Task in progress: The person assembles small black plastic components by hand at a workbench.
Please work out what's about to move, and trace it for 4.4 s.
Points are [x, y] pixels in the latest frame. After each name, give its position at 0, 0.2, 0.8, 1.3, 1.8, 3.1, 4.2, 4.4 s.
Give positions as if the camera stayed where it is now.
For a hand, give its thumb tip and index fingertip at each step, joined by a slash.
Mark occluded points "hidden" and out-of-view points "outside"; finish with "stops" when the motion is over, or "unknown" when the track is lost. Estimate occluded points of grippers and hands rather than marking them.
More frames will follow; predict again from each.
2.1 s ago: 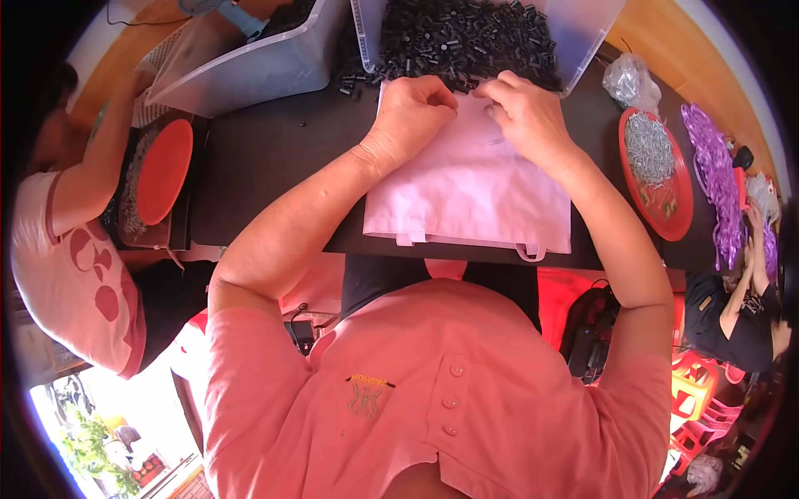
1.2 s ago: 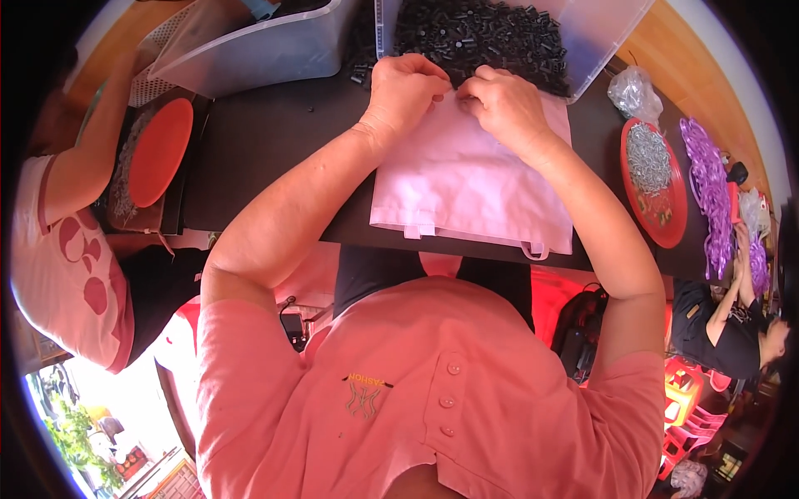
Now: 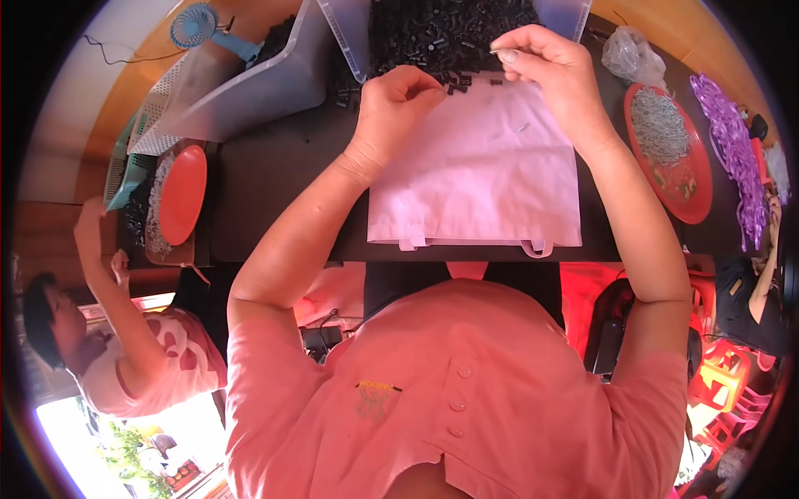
small metal spring: [492, 51] [507, 54] [522, 47] [510, 57] [492, 71] hidden hidden hidden
black plastic clip half: hidden hidden hidden [478, 75] [485, 70] [489, 81] [429, 48] [432, 45]
left hand: [439, 93]/[438, 90] [454, 88]/[454, 82] [457, 96]/[456, 89] [473, 71]/[477, 75] [468, 65]/[485, 63] [475, 75]/[482, 82] [420, 47]/[427, 48] [425, 51]/[431, 51]
right hand: [503, 55]/[495, 51] [520, 57]/[512, 52] [534, 54]/[526, 52] [521, 61]/[514, 57] [504, 73]/[506, 69] [500, 80]/[494, 75] [521, 88]/[504, 82] [516, 83]/[504, 76]

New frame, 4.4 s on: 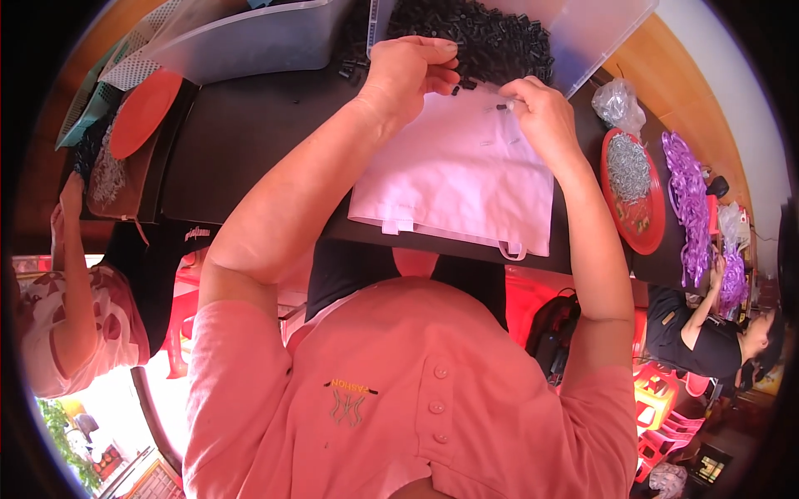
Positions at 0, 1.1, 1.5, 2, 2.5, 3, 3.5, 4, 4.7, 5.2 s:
black plastic clip half: [457, 46] [495, 83] [497, 86] [497, 89] [497, 89] [489, 82] [500, 91] [509, 96] hidden hidden
black plastic clip half: [502, 107] [498, 75] [497, 80] [499, 82] [497, 79] [491, 73] [500, 86] [511, 94] hidden hidden
left hand: [449, 49]/[453, 51] [490, 82]/[490, 83] [496, 91]/[494, 90] [495, 96]/[495, 94] [496, 96]/[492, 93] [482, 79]/[483, 78] [495, 93]/[495, 93] [505, 81]/[507, 96] outside [479, 111]/[476, 105]
right hand: [517, 102]/[507, 93] [503, 73]/[491, 70] [503, 79]/[497, 73] [507, 80]/[504, 75] [504, 80]/[506, 75] [483, 95]/[491, 77] [489, 93]/[503, 80] [494, 95]/[513, 89] [479, 440]/[445, 464] [594, 446]/[580, 437]

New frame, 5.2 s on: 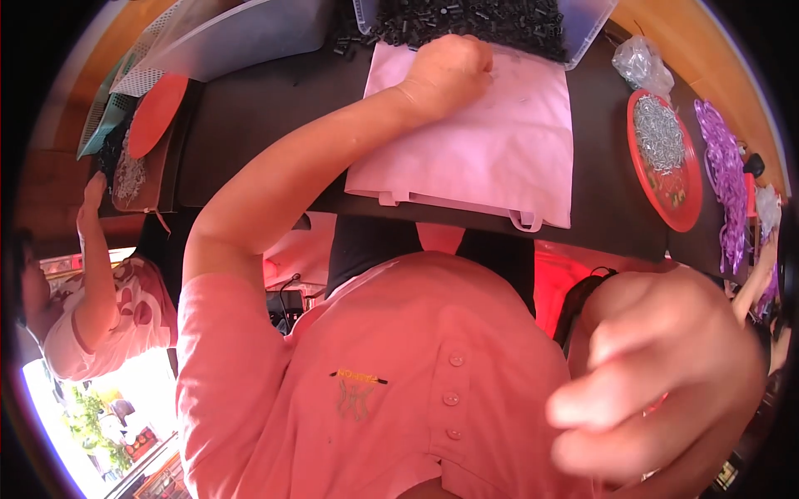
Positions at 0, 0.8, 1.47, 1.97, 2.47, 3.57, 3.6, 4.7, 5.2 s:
small metal spring: hidden [491, 33] [487, 39] [491, 38] [489, 40] [483, 42] [483, 41] [475, 49] [476, 45]
black plastic clip half: hidden hidden hidden hidden [421, 58] [456, 51] [458, 49] [473, 55] [476, 50]
left hand: [485, 75]/[481, 69] [483, 28]/[489, 42] [412, 49]/[419, 37] [400, 44]/[406, 35] [407, 59]/[415, 49] [445, 57]/[446, 51] [450, 56]/[451, 51] [465, 57]/[465, 53] [465, 51]/[463, 48]
right hand: [587, 468]/[567, 456] [498, 36]/[487, 27] [503, 38]/[493, 38] [505, 36]/[496, 38] [503, 38]/[495, 39] [500, 43]/[492, 42] [498, 43]/[491, 41] [488, 46]/[484, 43] [491, 44]/[486, 39]

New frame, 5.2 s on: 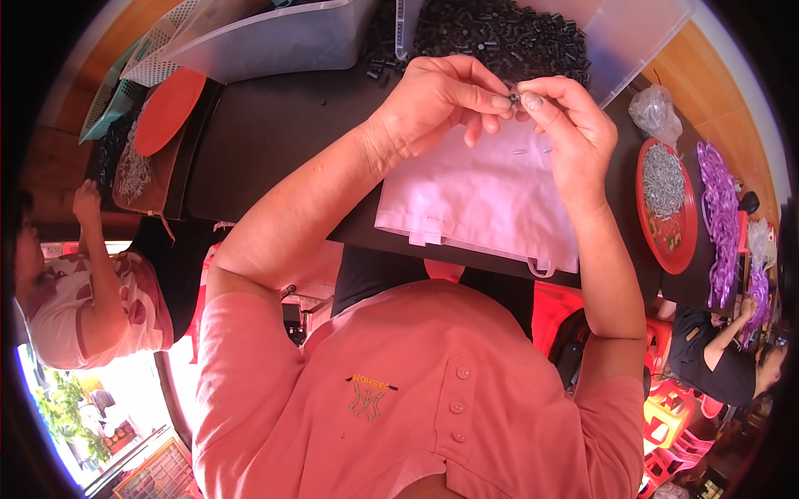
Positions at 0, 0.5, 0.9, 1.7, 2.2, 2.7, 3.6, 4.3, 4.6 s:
black plastic clip half: [514, 100] [508, 92] [507, 92] [462, 29] [471, 46] [478, 62] [498, 91] stops
black plastic clip half: hidden hidden hidden [465, 86] [482, 123] [484, 121] [502, 89] stops
left hand: [504, 100]/[502, 96] [495, 88]/[496, 87] [496, 85]/[502, 91] [448, 27]/[459, 29] [456, 43]/[460, 47] [468, 62]/[475, 64] [493, 95]/[496, 92] stops
right hand: [531, 97]/[526, 90] [520, 99]/[519, 90] [517, 96]/[514, 91] [475, 92]/[472, 81] [492, 117]/[488, 114] [496, 123]/[488, 115] [515, 90]/[505, 79] [506, 87]/[500, 68] [508, 86]/[502, 77]

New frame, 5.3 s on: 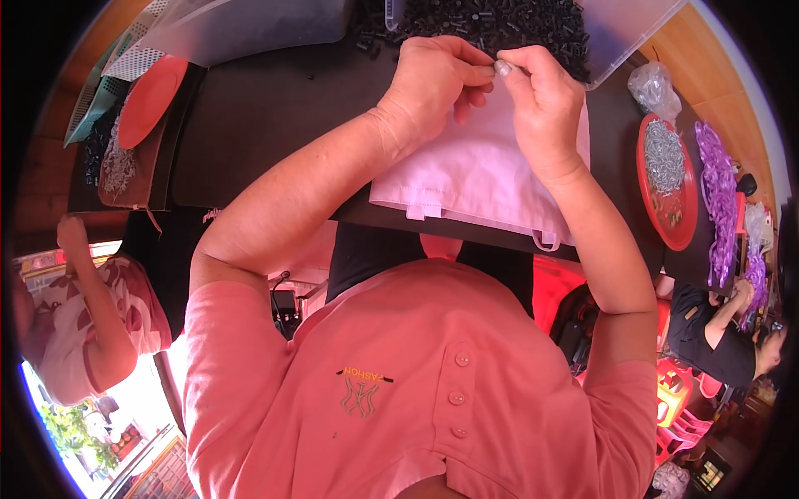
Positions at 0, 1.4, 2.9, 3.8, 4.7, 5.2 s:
small metal spring: hidden hidden hidden hidden [515, 71] [523, 50]
left hand: [490, 69]/[491, 69] [495, 68]/[496, 68] [507, 73]/[509, 82] outside [508, 72]/[504, 79] [519, 58]/[513, 61]
right hand: [505, 67]/[508, 63] [515, 68]/[512, 56] [494, 83]/[512, 77] [590, 37]/[605, 33] [542, 56]/[544, 51] [532, 56]/[536, 72]

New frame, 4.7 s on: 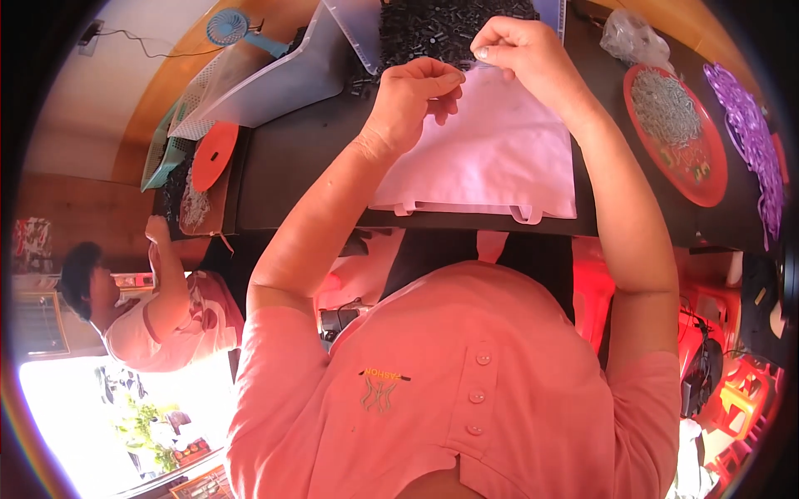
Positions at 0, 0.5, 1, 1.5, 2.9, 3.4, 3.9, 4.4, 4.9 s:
small metal spring: [464, 74] [452, 54] [466, 55] [471, 53] [468, 63] [475, 57] [484, 55] [486, 58] [482, 63]
left hand: [457, 77]/[460, 83] [453, 62]/[453, 66] [447, 61]/[445, 54] [433, 86]/[430, 75] [447, 76]/[440, 63] [456, 82]/[450, 73] [454, 80]/[452, 76] [440, 77]/[441, 70] [457, 89]/[451, 83]
right hand: [477, 51]/[481, 46] [458, 56]/[472, 66] [470, 53]/[475, 58] [475, 50]/[480, 59] [475, 63]/[478, 65] [479, 56]/[486, 59] [491, 54]/[496, 59] [493, 57]/[496, 62] [488, 61]/[492, 67]

